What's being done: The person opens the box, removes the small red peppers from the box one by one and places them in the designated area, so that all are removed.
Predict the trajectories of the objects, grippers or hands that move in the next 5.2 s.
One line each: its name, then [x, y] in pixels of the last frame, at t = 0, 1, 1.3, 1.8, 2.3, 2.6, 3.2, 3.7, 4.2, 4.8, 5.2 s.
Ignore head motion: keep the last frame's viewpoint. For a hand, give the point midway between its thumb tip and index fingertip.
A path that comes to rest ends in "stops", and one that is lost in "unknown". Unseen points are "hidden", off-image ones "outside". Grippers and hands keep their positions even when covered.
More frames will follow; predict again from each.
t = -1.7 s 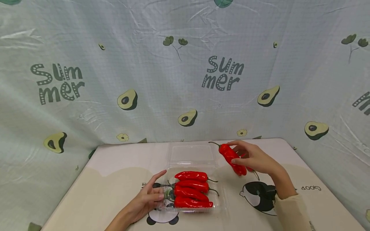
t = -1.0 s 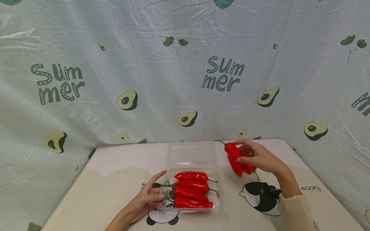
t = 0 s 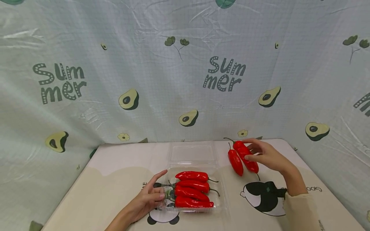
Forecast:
small red pepper: [245, 155] [255, 153] [257, 153] [260, 155] [261, 156] [262, 157] stops
right hand: [241, 150] [250, 147] [253, 147] [256, 149] [258, 151] [259, 152] [259, 153] [260, 154] stops

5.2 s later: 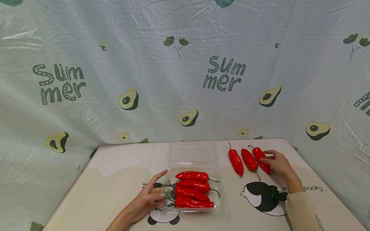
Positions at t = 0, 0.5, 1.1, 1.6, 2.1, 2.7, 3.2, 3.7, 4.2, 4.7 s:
right hand: [261, 156] [261, 157] [262, 157] [262, 158] [262, 157] [262, 157] [266, 155] [266, 151] [265, 148] [261, 144]

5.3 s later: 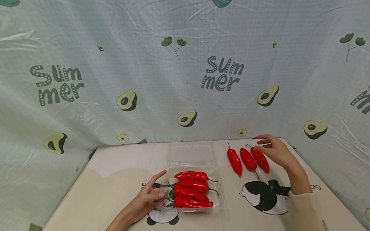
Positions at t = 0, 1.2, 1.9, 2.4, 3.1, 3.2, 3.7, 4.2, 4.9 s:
right hand: [252, 143] [245, 144] [240, 146] [231, 149] [223, 153] [222, 154] [217, 157] [214, 160] [205, 168]

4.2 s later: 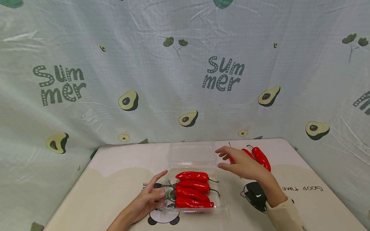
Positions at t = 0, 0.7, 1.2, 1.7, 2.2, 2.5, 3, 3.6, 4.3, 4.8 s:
right hand: [215, 160] [206, 168] [202, 171] [196, 176] [191, 177] [186, 175] [184, 176] [185, 178] [183, 182] [186, 180]

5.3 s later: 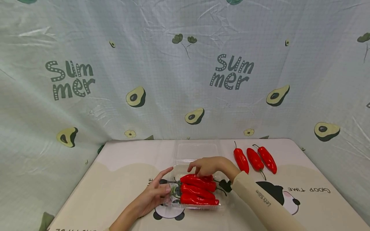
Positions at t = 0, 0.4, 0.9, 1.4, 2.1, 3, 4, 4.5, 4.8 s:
small red pepper: [197, 178] [197, 177] [197, 177] [196, 177] [196, 178] [198, 175] [201, 172] [204, 172] [207, 172]
right hand: [191, 178] [191, 177] [191, 176] [191, 179] [191, 180] [192, 176] [194, 171] [198, 170] [200, 170]

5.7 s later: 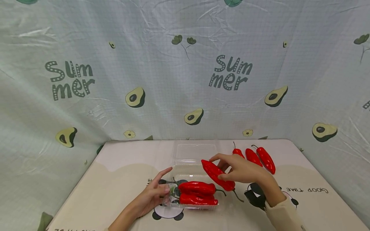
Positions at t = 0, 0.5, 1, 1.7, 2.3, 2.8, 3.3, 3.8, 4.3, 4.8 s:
small red pepper: [218, 175] [221, 175] [223, 173] [226, 171] [228, 170] [231, 167] [234, 163] [237, 160] [239, 159] [241, 158]
right hand: [211, 171] [215, 170] [217, 169] [221, 166] [223, 165] [226, 162] [229, 159] [232, 156] [234, 154] [236, 153]

